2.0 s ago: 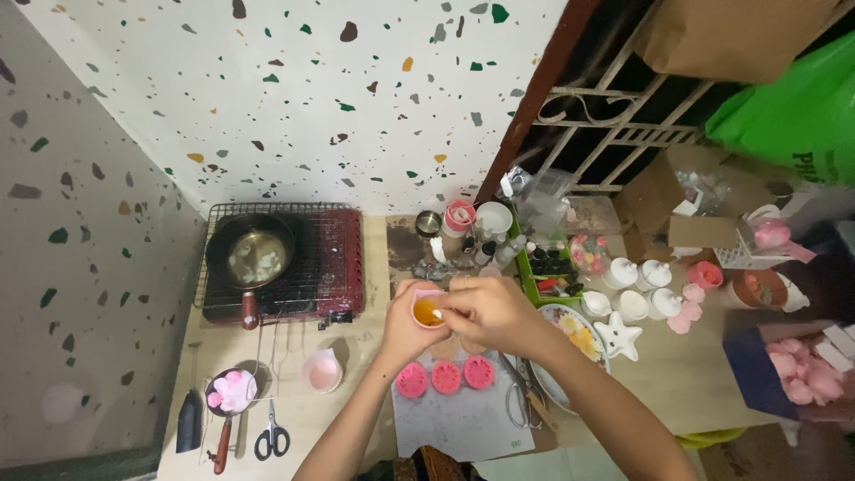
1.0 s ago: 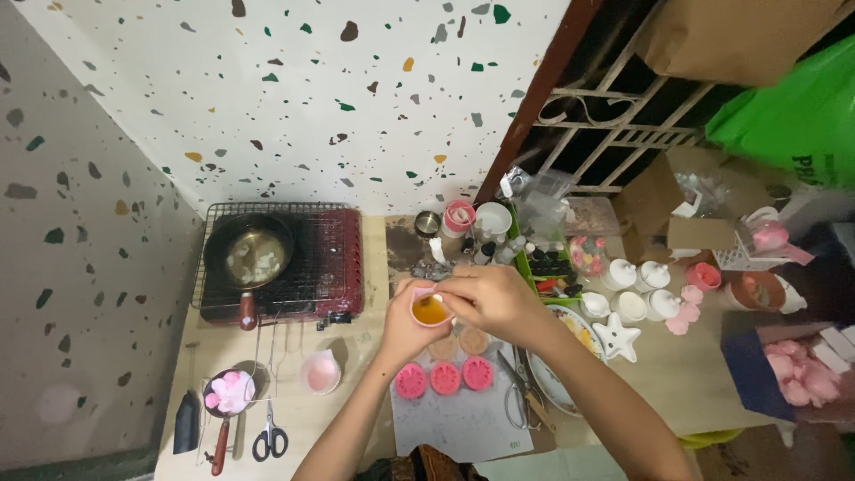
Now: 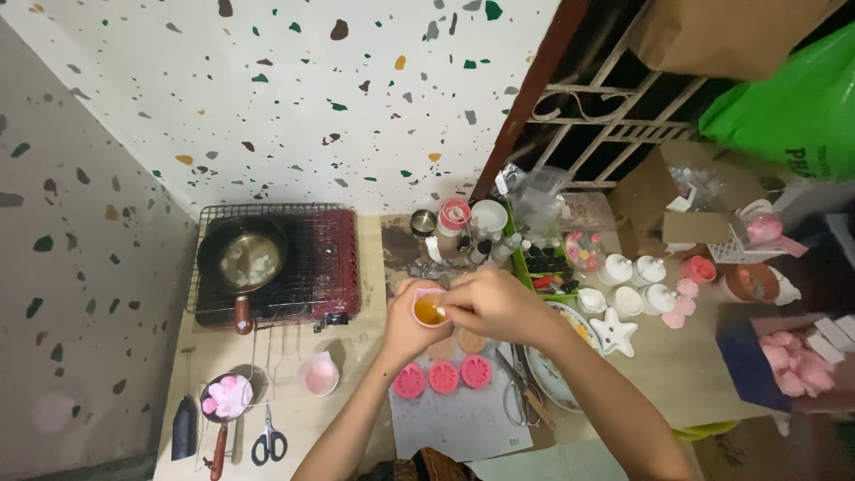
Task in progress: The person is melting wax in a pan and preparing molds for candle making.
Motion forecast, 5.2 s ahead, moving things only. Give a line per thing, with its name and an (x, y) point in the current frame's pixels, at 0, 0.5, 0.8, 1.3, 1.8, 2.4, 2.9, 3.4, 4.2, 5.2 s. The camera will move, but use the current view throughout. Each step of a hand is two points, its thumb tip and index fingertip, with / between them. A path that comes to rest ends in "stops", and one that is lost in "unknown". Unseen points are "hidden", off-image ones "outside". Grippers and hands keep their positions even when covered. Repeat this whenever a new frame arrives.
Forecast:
right hand: (447, 308)/(442, 303) (445, 307)/(439, 300) (446, 309)/(442, 302) (447, 310)/(444, 305) (446, 308)/(442, 302) (445, 313)/(439, 306) (444, 315)/(428, 303) (441, 328)/(437, 315) stops

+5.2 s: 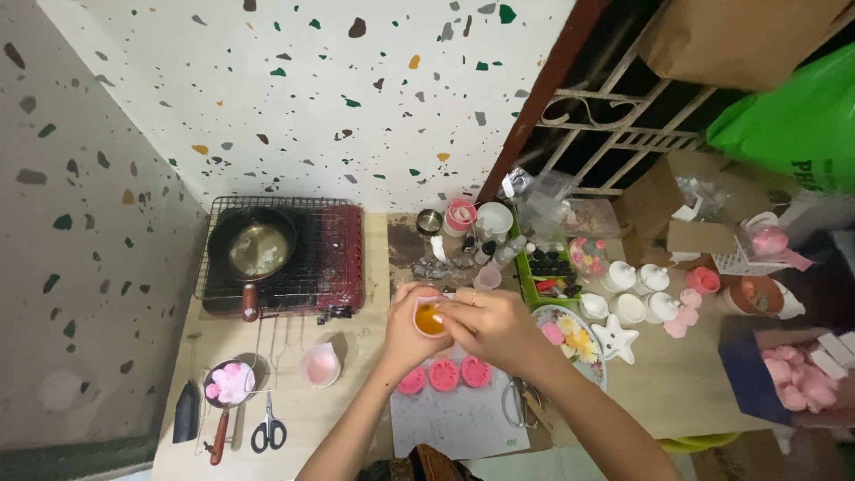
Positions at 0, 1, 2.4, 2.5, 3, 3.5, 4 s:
thin stirring stick: (438, 314) (441, 306) (438, 298) (437, 305) (435, 300) (444, 305) (448, 297)
left hand: (456, 333)/(442, 301) (452, 321)/(438, 289) (450, 315)/(436, 283) (450, 315)/(435, 282) (449, 315)/(436, 284) (452, 319)/(441, 286) (461, 320)/(448, 287)
right hand: (446, 325)/(442, 318) (447, 311)/(441, 304) (447, 306)/(438, 294) (445, 306)/(438, 295) (448, 305)/(439, 294) (458, 315)/(442, 300) (455, 310)/(449, 300)

